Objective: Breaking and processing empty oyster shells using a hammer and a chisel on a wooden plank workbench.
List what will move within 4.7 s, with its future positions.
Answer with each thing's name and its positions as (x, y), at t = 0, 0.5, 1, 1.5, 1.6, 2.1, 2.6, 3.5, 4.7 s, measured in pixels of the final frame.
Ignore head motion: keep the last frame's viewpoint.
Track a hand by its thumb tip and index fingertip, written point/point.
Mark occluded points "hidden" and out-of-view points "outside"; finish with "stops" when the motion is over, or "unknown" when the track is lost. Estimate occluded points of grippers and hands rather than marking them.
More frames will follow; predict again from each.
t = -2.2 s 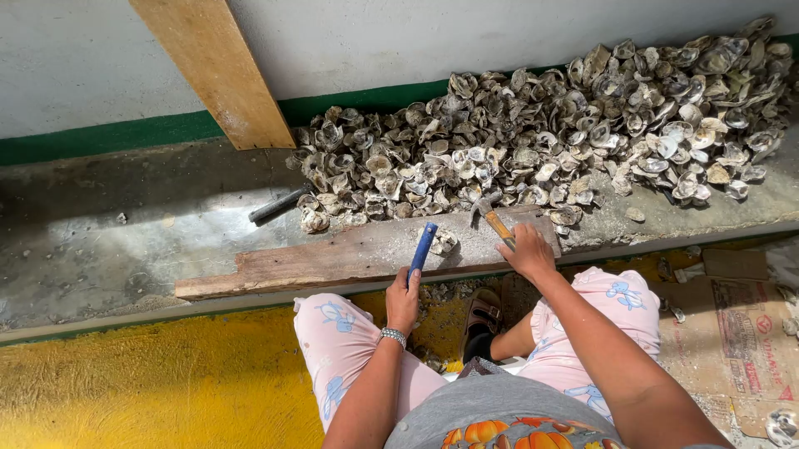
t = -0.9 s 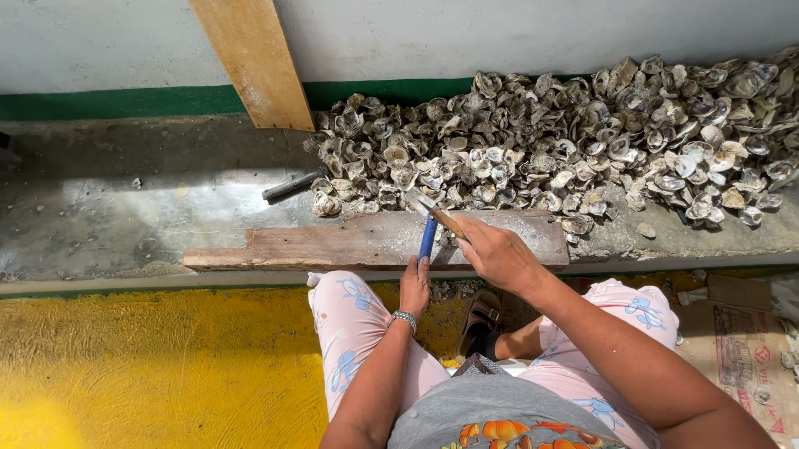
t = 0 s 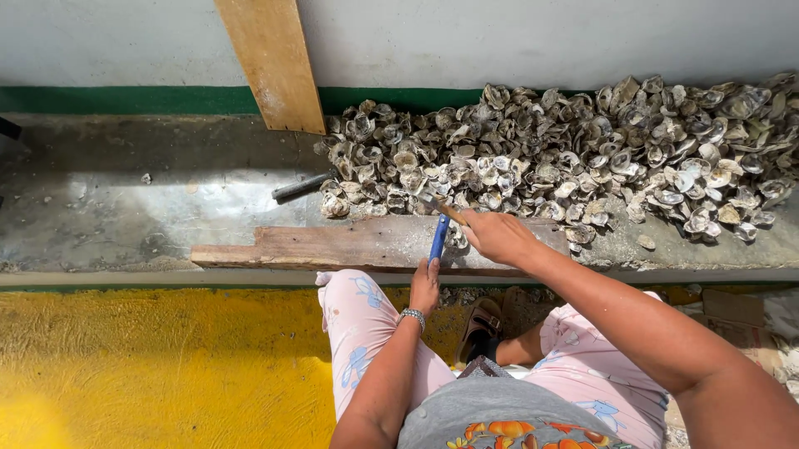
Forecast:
claw hammer with orange and black handle: (459, 220) (480, 251) (517, 261) (535, 250) (535, 250) (535, 250) (535, 250) (535, 250) (529, 224)
blue-handled chisel: (437, 244) (439, 241) (445, 243) (467, 249) (474, 260) (480, 268) (487, 259) (487, 270) (511, 246)
left hand: (435, 258)/(435, 270) (435, 253)/(439, 271) (440, 257)/(437, 266) (466, 273)/(456, 270) (456, 261)/(448, 271) (449, 237)/(445, 244) (439, 238)/(439, 243) (444, 246)/(435, 253) (445, 238)/(438, 244)
right hand: (468, 232)/(473, 226) (480, 263)/(486, 263) (509, 244)/(505, 248) (461, 243)/(460, 242) (466, 249)/(464, 245) (466, 246)/(470, 251) (466, 250)/(475, 254) (463, 277)/(472, 262) (526, 230)/(538, 224)

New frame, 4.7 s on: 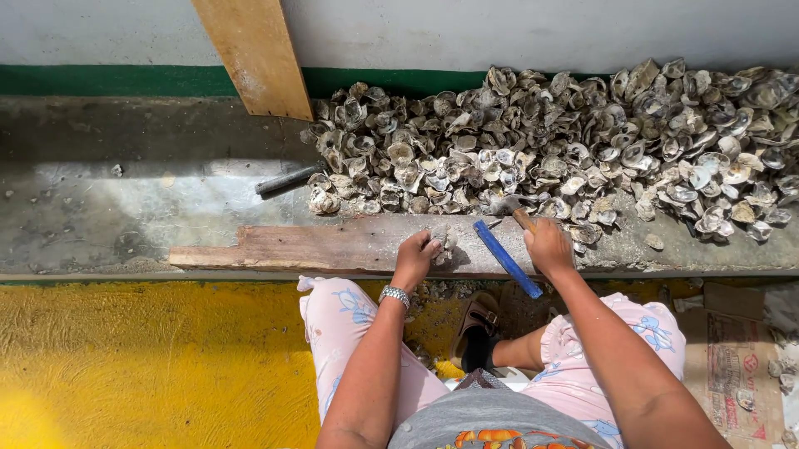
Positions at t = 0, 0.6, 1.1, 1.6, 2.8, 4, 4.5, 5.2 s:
claw hammer with orange and black handle: (529, 227) (487, 249) (474, 247) (475, 246) (477, 233) (476, 230) (483, 226) (502, 241)
left hand: (438, 242)/(430, 248) (441, 233)/(433, 237) (439, 235)/(432, 238) (438, 237)/(430, 239) (441, 226)/(435, 230) (438, 228)/(430, 233) (437, 228)/(430, 233) (424, 224)/(423, 219)
right hand: (525, 232)/(538, 226) (482, 252)/(485, 273) (465, 254)/(468, 256) (468, 255)/(468, 256) (471, 238)/(477, 248) (470, 237)/(478, 243) (474, 230)/(479, 242) (492, 248)/(497, 247)

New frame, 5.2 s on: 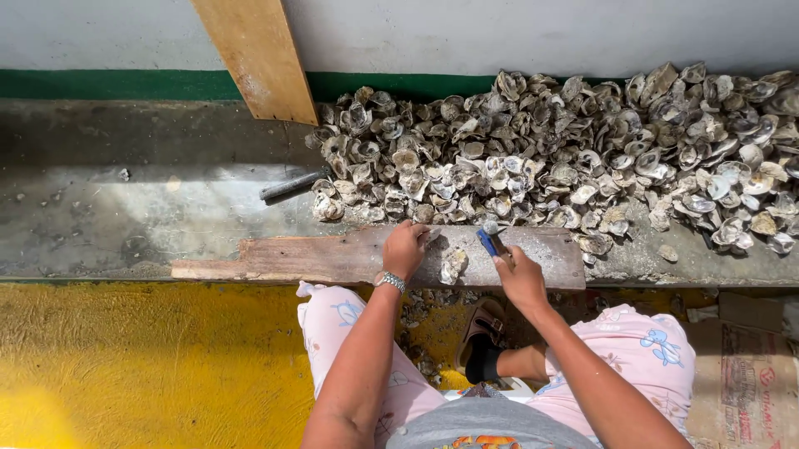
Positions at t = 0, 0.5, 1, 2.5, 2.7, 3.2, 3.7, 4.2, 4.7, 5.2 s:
claw hammer with orange and black handle: (506, 254) (528, 257) (481, 266) stops
gray and white oyster shell piece: (428, 233) (430, 250) stops
left hand: (426, 235)/(425, 229) (449, 269)/(437, 270) (431, 269)/(429, 266) (437, 267)/(435, 264) (442, 267)/(435, 262) (441, 263)/(435, 263) (442, 264)/(435, 263) (441, 262)/(435, 261) (442, 253)/(434, 267) (441, 266)/(433, 273)
right hand: (495, 260)/(501, 258) (519, 260)/(521, 251) (475, 273)/(481, 269) (477, 277)/(484, 273) (474, 274)/(482, 268) (470, 272)/(482, 272) (471, 273)/(486, 271) (469, 271)/(483, 267) (476, 270)/(483, 267) (473, 274)/(484, 284)

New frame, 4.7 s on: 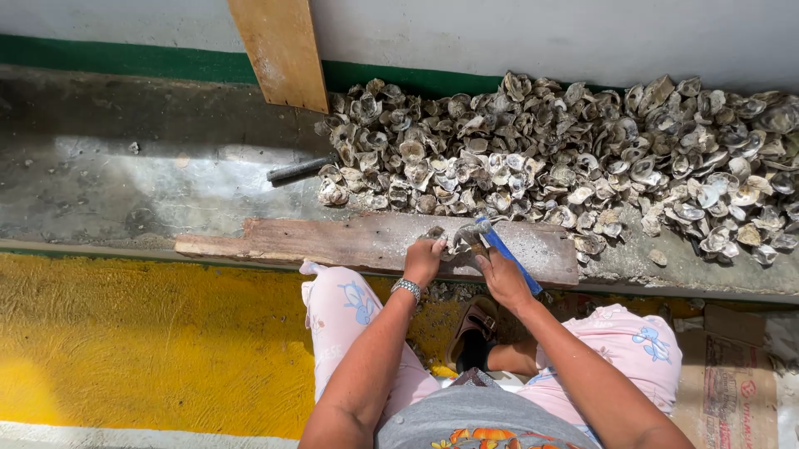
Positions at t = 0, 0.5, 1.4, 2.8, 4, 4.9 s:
claw hammer with orange and black handle: (481, 252) (478, 255) (490, 254) (514, 283) (500, 270) (481, 255)
right hand: (477, 256)/(484, 256) (474, 261)/(483, 272) (485, 261)/(488, 266) (493, 266)/(495, 251) (489, 258)/(489, 244) (475, 263)/(485, 258)

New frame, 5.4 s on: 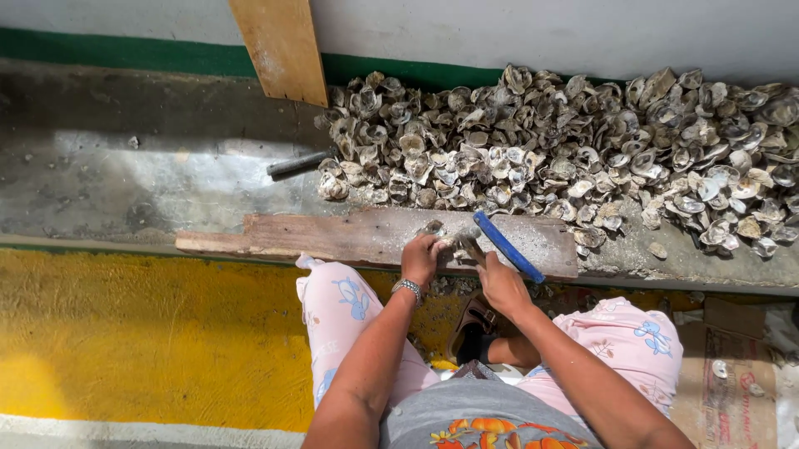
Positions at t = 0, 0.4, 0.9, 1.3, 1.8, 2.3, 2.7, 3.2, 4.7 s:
claw hammer with orange and black handle: (478, 256) (538, 233) (567, 268) (567, 268) (567, 268) (567, 268) (567, 268) (554, 263) (510, 246)
blue-handled chisel: (508, 247) (508, 247) (511, 251) (470, 271) (402, 280) (411, 273) (418, 272) (423, 264) (423, 262)
gray and white oyster shell piece: (433, 227) (433, 227) (433, 227) (433, 227) (433, 227) (467, 210) (742, 336) hidden hidden
left hand: (443, 243)/(439, 240) (443, 244)/(445, 233) (409, 232)/(410, 220) (464, 289)/(465, 287) (406, 271)/(408, 281) (414, 265)/(418, 275) (416, 267)/(420, 267) (420, 269)/(416, 261) (417, 271)/(413, 270)
right hand: (482, 264)/(492, 260) (529, 242)/(540, 237) (514, 258)/(528, 242) (472, 286)/(477, 270) (449, 240)/(448, 226) (473, 211)/(473, 202) (739, 349)/(771, 345) (572, 271)/(589, 258) (509, 274)/(517, 255)

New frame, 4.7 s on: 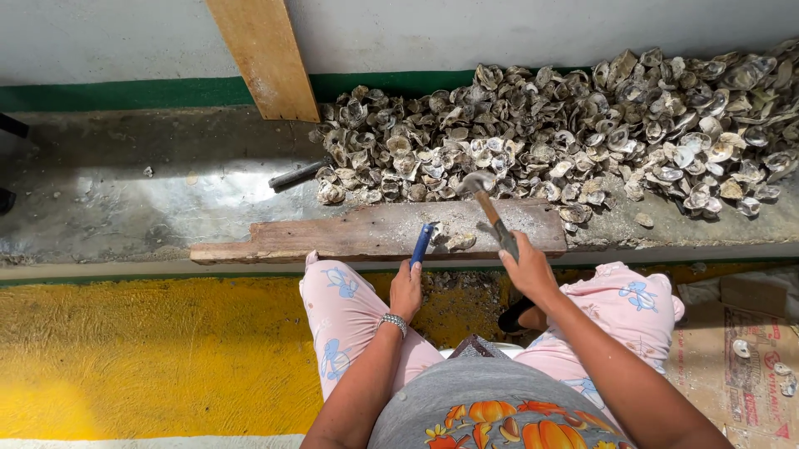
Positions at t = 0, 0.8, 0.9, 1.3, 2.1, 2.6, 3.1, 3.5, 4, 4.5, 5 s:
claw hammer with orange and black handle: (497, 224) (530, 225) (530, 225) (530, 225) (530, 225) (530, 225) (531, 217) (532, 217) (505, 231) (517, 217) (518, 221)
blue-handled chisel: (419, 251) (438, 255) (433, 252) (423, 248) (416, 246) (401, 248) (438, 245) (437, 246) (436, 242) (434, 243) (446, 246)
small oyster shell piece: (438, 233) (461, 240) (460, 235) (490, 233) hidden hidden hidden hidden hidden hidden hidden
left hand: (415, 262)/(413, 264) (433, 264)/(430, 264) (429, 263)/(431, 267) (420, 258)/(428, 264) (417, 250)/(422, 265) (401, 253)/(410, 263) (434, 257)/(430, 259) (434, 253)/(428, 254) (434, 255)/(425, 256) (432, 254)/(426, 259) (441, 258)/(436, 256)
right hand: (501, 253)/(507, 235) (465, 248)/(458, 226) (460, 245)/(458, 225) (483, 241)/(484, 225) (597, 254)/(603, 241) (477, 244)/(469, 223) (520, 233)/(536, 216) (533, 242)/(545, 240) (513, 270)/(518, 246) (524, 237)/(535, 223) (474, 234)/(477, 232)

